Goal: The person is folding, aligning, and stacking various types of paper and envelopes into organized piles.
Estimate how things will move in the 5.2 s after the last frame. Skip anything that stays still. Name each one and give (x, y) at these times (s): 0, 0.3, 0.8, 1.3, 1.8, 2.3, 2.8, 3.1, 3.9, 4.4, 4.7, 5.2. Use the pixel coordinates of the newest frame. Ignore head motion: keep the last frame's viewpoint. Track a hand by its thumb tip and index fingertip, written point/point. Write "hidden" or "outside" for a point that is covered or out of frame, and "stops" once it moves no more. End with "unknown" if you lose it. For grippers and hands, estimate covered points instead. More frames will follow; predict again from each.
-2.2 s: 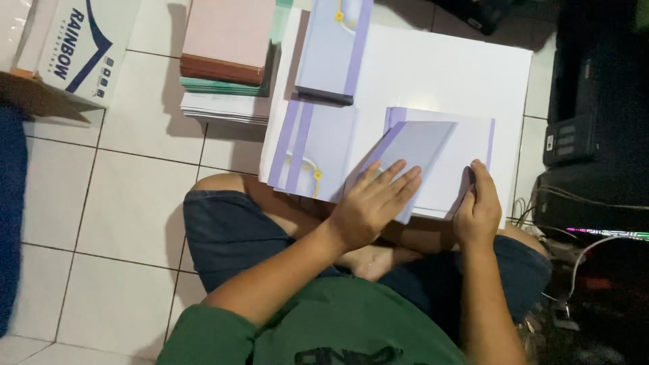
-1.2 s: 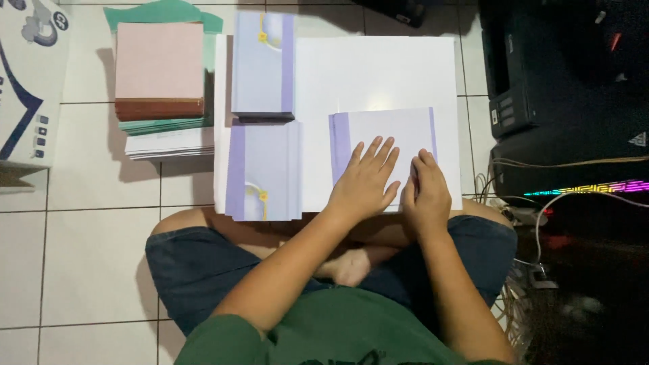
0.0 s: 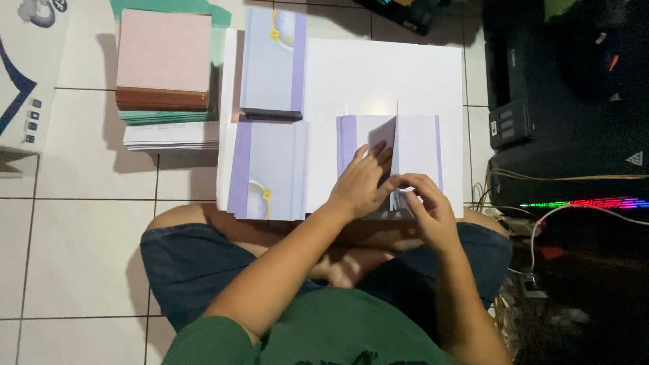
lavender paper card with purple edges: (387, 162) (380, 161) (364, 163) (366, 165) (367, 167) (362, 170) (361, 167) (361, 166) (372, 160) (376, 157) (328, 183) (283, 165)
left hand: (402, 180)/(396, 162) (389, 179)/(387, 159) (376, 174)/(386, 147) (375, 178)/(370, 138) (382, 165)/(374, 136) (381, 147)/(386, 116) (386, 137)/(384, 110) (390, 141)/(386, 111) (389, 211)/(408, 187) (369, 197)/(393, 178) (307, 218)/(323, 198) (301, 215)/(298, 170)
right hand: (406, 193)/(397, 178) (396, 193)/(393, 177) (393, 186)/(384, 159) (386, 189)/(388, 157) (383, 163)/(386, 132) (381, 211)/(394, 179) (385, 170)/(389, 136) (384, 205)/(395, 174) (426, 189)/(408, 164) (425, 187)/(407, 164) (418, 188)/(412, 162) (408, 193)/(412, 164)

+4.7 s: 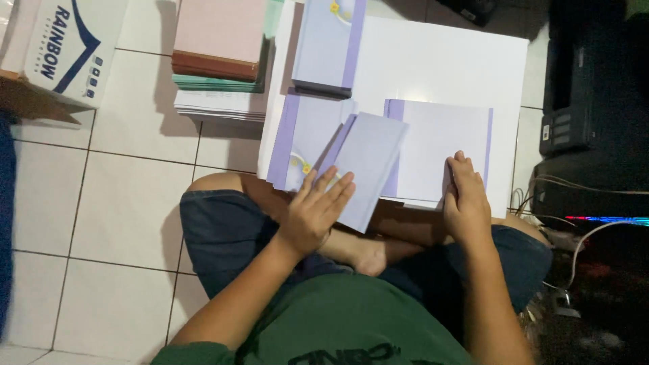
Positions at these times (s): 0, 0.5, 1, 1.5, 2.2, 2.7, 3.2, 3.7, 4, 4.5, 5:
lavender paper card with purple edges: (362, 170) (319, 147) (310, 148) stops
lavender paper card with purple edges: (439, 153) (439, 153) (439, 153) (442, 154) (411, 154) (410, 153) (406, 153) (405, 155) (400, 152) (410, 156) (410, 150)
left hand: (339, 203)/(358, 185) (333, 199)/(335, 154) (431, 176)/(435, 146) (430, 177)/(437, 147) (417, 164)/(426, 132) (421, 164)/(416, 129) (419, 164)/(414, 129) (417, 162)/(412, 129) (420, 153)/(424, 121) (443, 137)/(444, 107) (429, 209)/(437, 183)
right hand: (452, 187)/(449, 160) (441, 191)/(449, 162) (464, 187)/(461, 169) (490, 182)/(487, 174) (434, 194)/(426, 167) (434, 181)/(429, 147) (435, 159)/(431, 123) (439, 145)/(430, 113) (433, 188)/(430, 153) (446, 211)/(432, 190) (478, 182)/(460, 176)

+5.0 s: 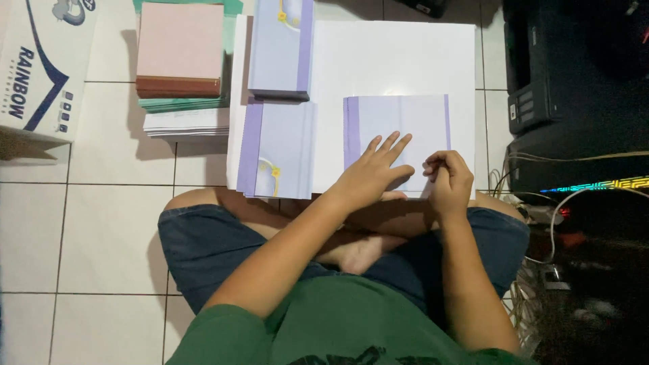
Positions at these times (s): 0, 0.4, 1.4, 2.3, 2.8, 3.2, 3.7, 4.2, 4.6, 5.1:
lavender paper card with purple edges: (377, 144) (376, 142) (291, 145) (273, 154) stops
lavender paper card with purple edges: hidden hidden (407, 142) (397, 146) (395, 147) (377, 145) stops
left hand: (404, 198)/(408, 173) (399, 188)/(413, 168) (316, 201)/(313, 162) (407, 164)/(401, 129) (403, 157)/(394, 129) (393, 150)/(387, 112) (382, 146)/(381, 117) (381, 146)/(377, 116) stops
right hand: (445, 167)/(426, 163) (440, 165)/(422, 162) (445, 162)/(432, 162) (439, 164)/(453, 152) (423, 168)/(411, 160) (401, 185)/(396, 162) (391, 153)/(395, 121) (387, 138)/(393, 107) (390, 140)/(396, 110) (401, 153)/(403, 126)

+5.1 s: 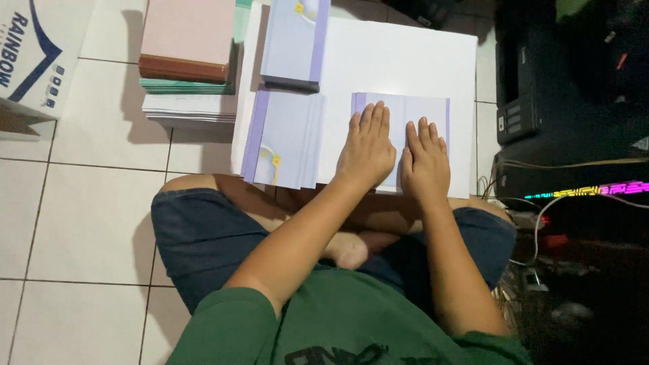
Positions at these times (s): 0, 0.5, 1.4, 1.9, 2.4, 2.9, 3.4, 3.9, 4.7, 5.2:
lavender paper card with purple edges: (379, 142) (373, 144) (369, 143) (375, 138) (345, 155) (285, 136) (278, 138) stops
lavender paper card with purple edges: hidden hidden hidden hidden (408, 146) (408, 146) (408, 146) (408, 146) (389, 142) (376, 142)
left hand: (386, 141)/(385, 110) (392, 161)/(407, 144) (404, 163)/(411, 139) (392, 189)/(404, 171) (332, 191)/(353, 172) (293, 192)/(304, 156) (411, 165)/(411, 132) (404, 164)/(403, 130) (366, 125)/(375, 101) (369, 133)/(378, 113)
right hand: (407, 150)/(411, 124) (411, 150)/(417, 127) (422, 158)/(420, 134) (424, 159)/(423, 134) (420, 159)/(426, 135) (419, 153)/(428, 136) (425, 156)/(429, 137) (432, 170)/(455, 163) (400, 178)/(394, 155) (403, 171)/(393, 156)

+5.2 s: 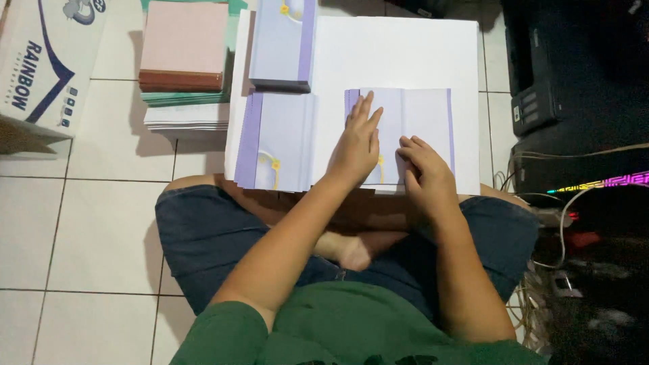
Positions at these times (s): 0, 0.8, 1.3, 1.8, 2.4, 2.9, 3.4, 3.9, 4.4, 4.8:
lavender paper card with purple edges: (379, 137) (376, 143) (376, 140) (375, 142) (380, 140) (374, 141) (377, 134) (379, 134) (345, 145) (288, 139)
left hand: (372, 130)/(380, 110) (383, 141)/(380, 112) (399, 137)/(403, 111) (398, 130)/(393, 102) (388, 139)/(380, 110) (405, 135)/(403, 107) (407, 187)/(411, 157) (403, 188)/(412, 156) (356, 173)/(376, 151) (282, 177)/(306, 148)
right hand: (409, 165)/(398, 150) (394, 152)/(399, 122) (395, 167)/(401, 137) (399, 154)/(404, 126) (397, 124)/(400, 97) (412, 152)/(421, 126) (428, 148)/(429, 122) (432, 148)/(432, 119) (427, 143)/(434, 122) (425, 145)/(435, 124)

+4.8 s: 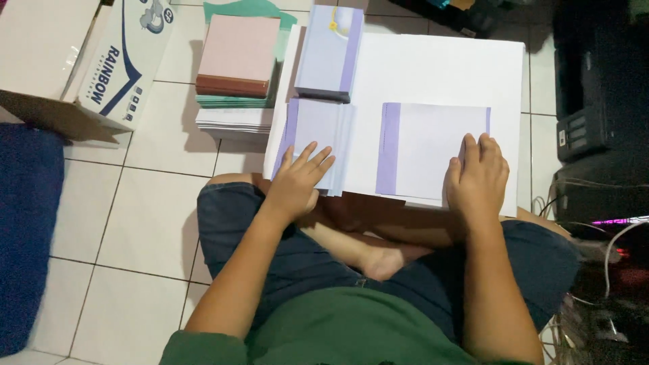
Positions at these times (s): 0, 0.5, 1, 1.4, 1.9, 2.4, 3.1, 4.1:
lavender paper card with purple edges: (434, 151) (434, 151) (434, 151) (442, 151) (407, 150) (404, 151) stops
left hand: (310, 182)/(335, 155) (435, 172)/(443, 148) (439, 169)/(439, 139) (436, 168)/(437, 139) (414, 146)/(410, 107) (415, 154)/(412, 125) (407, 157)/(405, 122) (408, 156)/(408, 126)
right hand: (455, 159)/(467, 139) (448, 160)/(464, 140) (466, 174)/(487, 168) (483, 165)/(474, 158) (427, 175)/(425, 180) (434, 184)/(420, 152) (420, 163)/(427, 136) (420, 147)/(432, 123)

